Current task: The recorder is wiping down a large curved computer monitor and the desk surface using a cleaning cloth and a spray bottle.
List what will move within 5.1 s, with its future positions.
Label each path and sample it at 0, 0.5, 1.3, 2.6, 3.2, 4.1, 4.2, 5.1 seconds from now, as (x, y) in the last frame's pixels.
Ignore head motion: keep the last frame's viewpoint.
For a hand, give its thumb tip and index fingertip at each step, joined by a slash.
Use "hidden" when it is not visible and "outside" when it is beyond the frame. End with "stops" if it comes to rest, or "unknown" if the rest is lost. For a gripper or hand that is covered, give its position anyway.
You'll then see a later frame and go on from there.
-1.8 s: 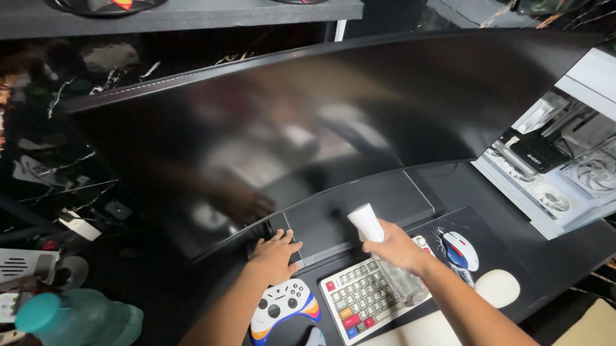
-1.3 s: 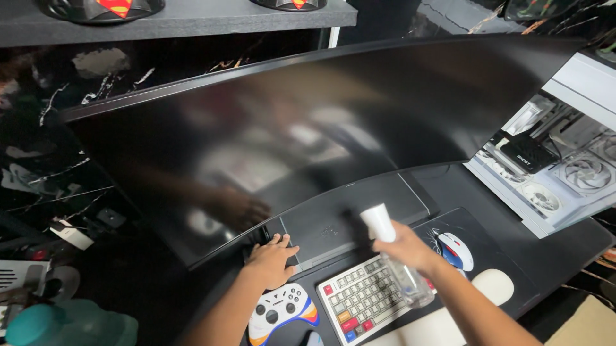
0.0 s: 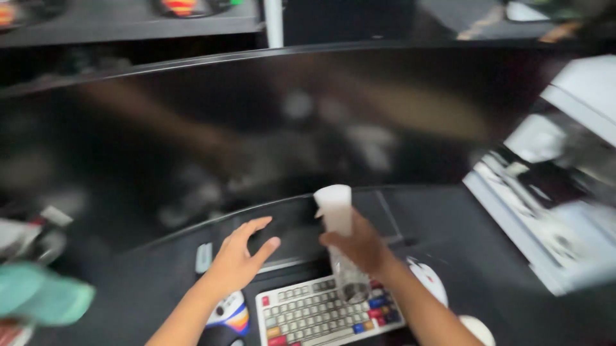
clear spray bottle with white top: (343, 242) (161, 300) outside stops
folded off-white cleaning cloth: hidden outside outside outside hidden (397, 278) (431, 259) (412, 226)
left hand: (275, 245)/(268, 222) outside/(73, 330) outside outside outside (315, 270)/(303, 249) (300, 266)/(285, 246) (261, 278)/(245, 251)
right hand: (325, 239)/(327, 219) (125, 327)/(119, 301) outside outside outside (400, 268)/(386, 264) (424, 252)/(419, 251) (387, 236)/(389, 209)

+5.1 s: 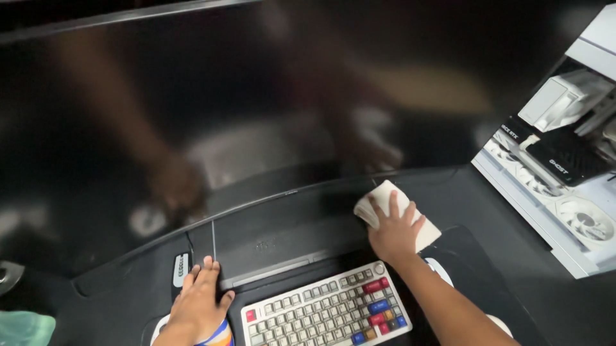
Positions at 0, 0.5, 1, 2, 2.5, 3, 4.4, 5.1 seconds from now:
folded off-white cleaning cloth: (397, 217) (387, 198) (376, 202) (403, 221) (421, 204) (406, 200) (389, 220) (341, 236)
left hand: (231, 293)/(213, 263) (243, 289)/(212, 268) (253, 297)/(212, 282) (331, 262)/(312, 228) (392, 255)/(376, 210) (390, 254)/(375, 211) (361, 253)/(341, 225) (233, 309)/(210, 291)
right hand: (372, 230)/(372, 199) (369, 208)/(356, 188) (367, 218)/(348, 201) (402, 251)/(377, 215) (415, 200)/(407, 203) (399, 195)/(395, 191) (370, 238)/(364, 214) (348, 253)/(315, 245)

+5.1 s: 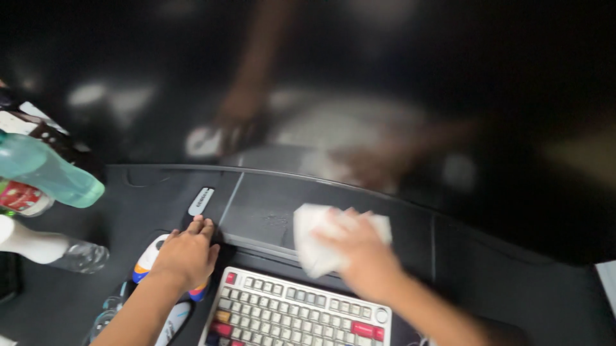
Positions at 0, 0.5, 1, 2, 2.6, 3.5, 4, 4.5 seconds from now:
folded off-white cleaning cloth: (337, 238) (301, 244) (255, 209) (236, 225) (298, 242) (232, 202) (412, 231) (256, 190)
left hand: (213, 247)/(205, 221) (206, 252)/(207, 225) (203, 253)/(206, 219) (174, 241)/(169, 217) (204, 247)/(212, 217) (187, 225)/(177, 205) (229, 238)/(216, 205) (241, 247)/(233, 208)
right hand: (340, 261)/(309, 232) (299, 272)/(269, 241) (234, 234)/(224, 197) (241, 254)/(211, 227) (304, 278)/(264, 241) (217, 230)/(201, 194) (385, 229)/(394, 201) (231, 203)/(234, 170)

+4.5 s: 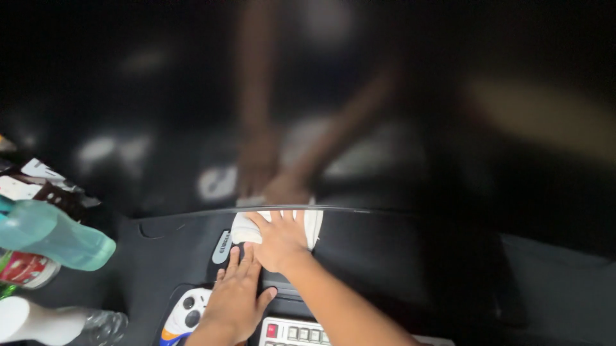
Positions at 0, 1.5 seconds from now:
folded off-white cleaning cloth: (277, 229) (439, 268)
left hand: (271, 293)/(255, 251) (219, 286)/(220, 240)
right hand: (253, 246)/(252, 211) (420, 284)/(407, 246)

